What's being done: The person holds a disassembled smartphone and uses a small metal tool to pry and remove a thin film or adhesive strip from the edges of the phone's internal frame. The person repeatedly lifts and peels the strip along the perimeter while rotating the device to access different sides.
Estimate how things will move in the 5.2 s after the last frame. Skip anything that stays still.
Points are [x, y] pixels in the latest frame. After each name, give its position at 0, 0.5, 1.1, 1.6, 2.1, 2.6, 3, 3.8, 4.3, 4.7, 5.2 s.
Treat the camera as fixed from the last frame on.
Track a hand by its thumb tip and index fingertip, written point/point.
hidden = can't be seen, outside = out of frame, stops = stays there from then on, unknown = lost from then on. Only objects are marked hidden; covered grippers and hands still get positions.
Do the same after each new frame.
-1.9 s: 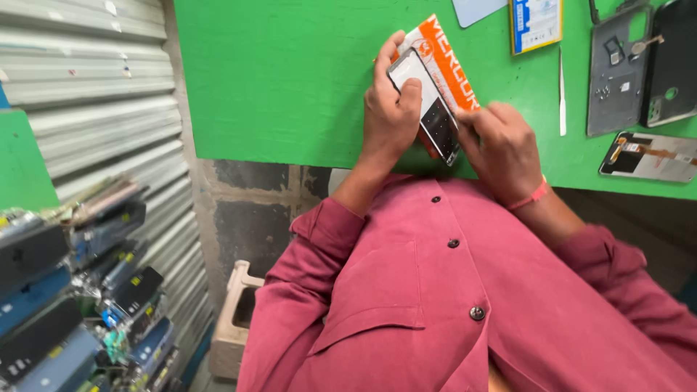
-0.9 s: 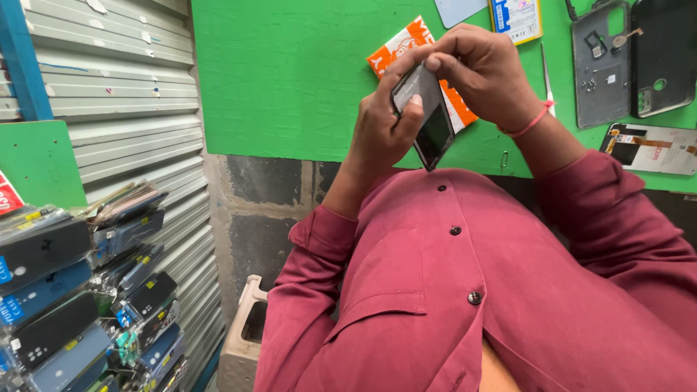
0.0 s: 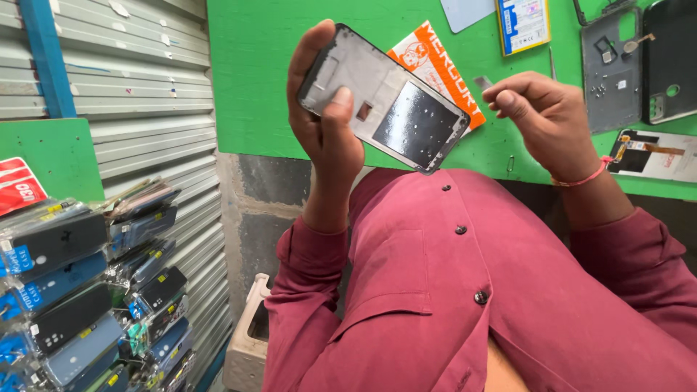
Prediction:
smartphone internal frame: [384, 99] [397, 99] [395, 100] [428, 97] [412, 127] [421, 127] [423, 127] [423, 128] [423, 128] [423, 130] [420, 133]
small metal blade tool: [482, 83] [459, 97] hidden hidden [472, 77] [461, 87] [459, 91] [457, 91] [448, 88] [447, 94] [441, 92]
left hand: [347, 100]/[326, 41] [360, 103]/[344, 49] [363, 100]/[346, 51] [419, 159]/[355, 54] [451, 149]/[426, 89] [449, 132]/[444, 93] [455, 134]/[425, 90] [453, 132]/[430, 89] [455, 132]/[427, 90] [455, 133]/[423, 91] [452, 134]/[421, 93]
right hand: [500, 95]/[489, 95] [470, 106]/[471, 106] [485, 91]/[506, 102] [488, 91]/[471, 113] [486, 85]/[475, 87] [468, 91]/[470, 84] [465, 95]/[467, 89] [462, 97]/[465, 91] [454, 96]/[459, 91] [449, 101]/[456, 97] [449, 94]/[452, 88]

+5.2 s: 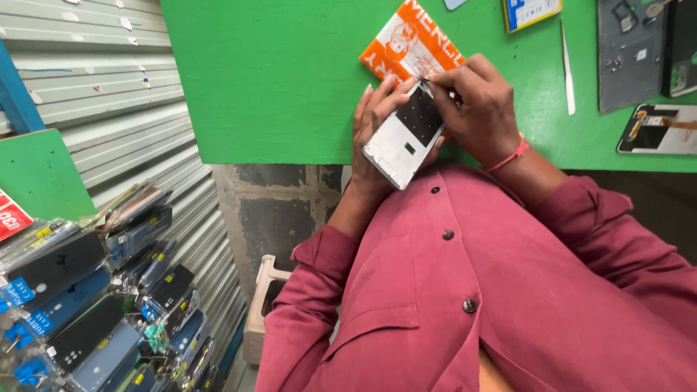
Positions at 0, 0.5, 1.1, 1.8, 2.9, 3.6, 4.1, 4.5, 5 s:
smartphone internal frame: [406, 134] [402, 125] [400, 124] [398, 125] [404, 126] [404, 131] [396, 135] [415, 154] [397, 142]
small metal blade tool: [427, 81] [421, 76] [418, 78] [417, 79] [428, 68] [424, 75] [438, 60] [454, 71] [474, 85]
left hand: [442, 130]/[403, 91] [437, 126]/[419, 87] [439, 126]/[420, 81] [439, 128]/[418, 83] [442, 128]/[415, 87] [437, 128]/[410, 87] [435, 138]/[422, 98] [443, 159]/[424, 109] [440, 173]/[410, 101]
right hand: [436, 83]/[440, 77] [431, 80]/[431, 74] [426, 85]/[428, 77] [426, 85]/[428, 76] [435, 78]/[440, 74] [433, 74]/[436, 69] [459, 68]/[451, 55] [448, 99]/[450, 89] [487, 74]/[485, 88]

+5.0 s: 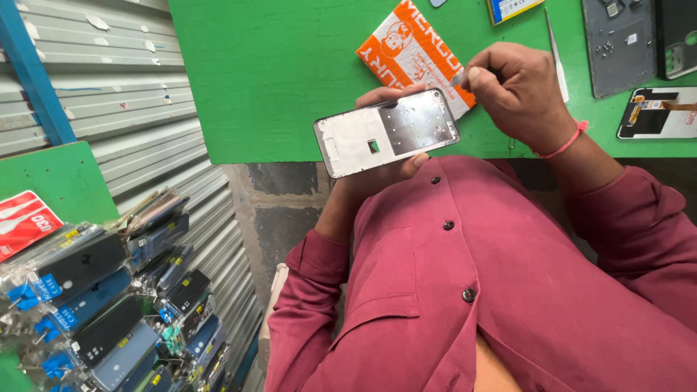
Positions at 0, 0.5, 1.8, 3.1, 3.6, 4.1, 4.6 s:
smartphone internal frame: [387, 133] [389, 137] [389, 77] [392, 81] [403, 87] [400, 85] [404, 90]
small metal blade tool: [458, 78] hidden [450, 93] [436, 94] [443, 91] [450, 87] [457, 83]
left hand: [428, 160]/[397, 93] [427, 167]/[405, 100] [375, 69]/[345, 25] [377, 68]/[351, 32] [387, 66]/[366, 37] stops
right hand: [470, 67]/[469, 82] [447, 84]/[445, 109] [459, 94]/[458, 85] [433, 98]/[436, 90] [438, 91]/[441, 83] [428, 89]/[428, 78] [464, 88]/[462, 76]

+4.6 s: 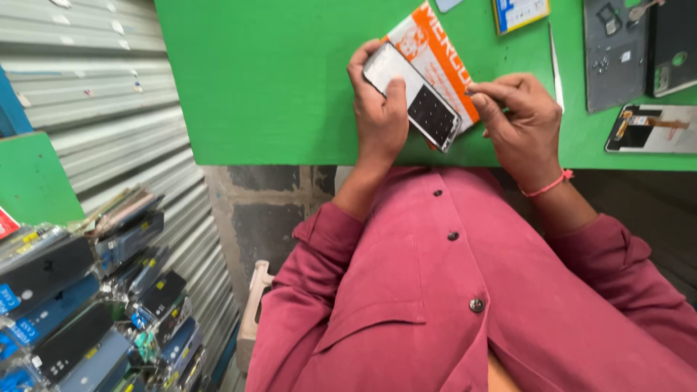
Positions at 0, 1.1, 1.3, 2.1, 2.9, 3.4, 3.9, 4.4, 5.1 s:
small metal blade tool: [468, 93] [460, 97] [461, 98] [465, 108] [456, 107] hidden hidden hidden hidden
orange and white Mercury box: [433, 68] [433, 68] [433, 68] [433, 68] [433, 68] [424, 54] [424, 50] [420, 53] [418, 49]
right hand: [475, 98]/[474, 86] [467, 99]/[469, 90] [467, 100]/[469, 91] [474, 108]/[475, 106] [452, 101]/[453, 94] [432, 84]/[432, 80] [420, 75]/[423, 72] [409, 59]/[413, 58] [408, 53]/[414, 55]

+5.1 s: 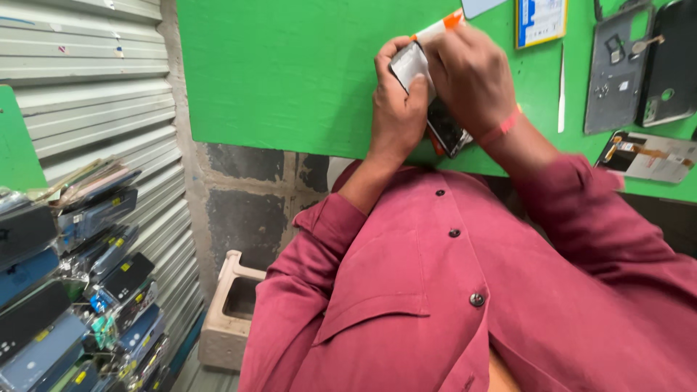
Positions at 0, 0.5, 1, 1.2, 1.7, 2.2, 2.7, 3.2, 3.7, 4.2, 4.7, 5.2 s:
smartphone internal frame: [429, 98] [429, 102] [439, 115] [445, 129] [451, 118] [445, 122] [416, 130] [428, 140] [421, 147] [477, 167] [474, 177] [478, 162]
small metal blade tool: hidden hidden [454, 38] [442, 57] [463, 32] [489, 68] [514, 100] [516, 101] [519, 101] hidden hidden hidden
orange and white Mercury box: [449, 60] [450, 60] [453, 88] stops
left hand: [417, 78]/[402, 43] [416, 78]/[401, 44] [432, 102]/[422, 60] [442, 120]/[435, 76] [443, 115]/[432, 70] [429, 122]/[412, 78] [374, 120]/[349, 67] [408, 143]/[383, 105] [387, 144]/[350, 95] [485, 152]/[489, 82] [424, 97]/[482, 87] [445, 123]/[456, 97]
right hand: [436, 64]/[442, 66] [433, 64]/[438, 61] [478, 49]/[463, 51] [459, 70]/[456, 64] [469, 84]/[475, 55] [474, 94]/[479, 72] [531, 109]/[522, 113] [472, 134]/[484, 120] [542, 109]/[526, 110] [528, 119]/[526, 123] [534, 114]/[524, 132] [522, 125]/[536, 145]

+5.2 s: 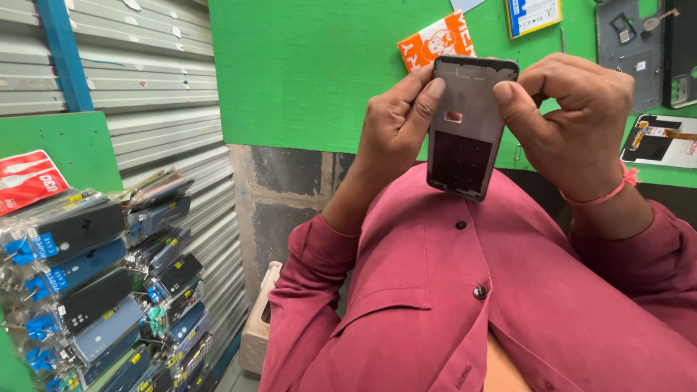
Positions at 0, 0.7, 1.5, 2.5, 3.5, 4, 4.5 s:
smartphone internal frame: [468, 128] [479, 132] [412, 117] [422, 101] [426, 101] [419, 95] [409, 91]
small metal blade tool: hidden hidden hidden [470, 81] [465, 78] [447, 50] [440, 51]
left hand: [433, 93]/[446, 69] [428, 95]/[451, 82] [461, 138]/[402, 56] [465, 126]/[423, 69] [468, 125]/[427, 70] [460, 111]/[421, 63] [448, 98]/[415, 58]
right hand: [504, 84]/[523, 106] [518, 69]/[520, 98] [469, 97]/[447, 115] [478, 84]/[479, 76] [468, 76]/[469, 71] [462, 59]/[459, 53] [454, 54]/[450, 50]

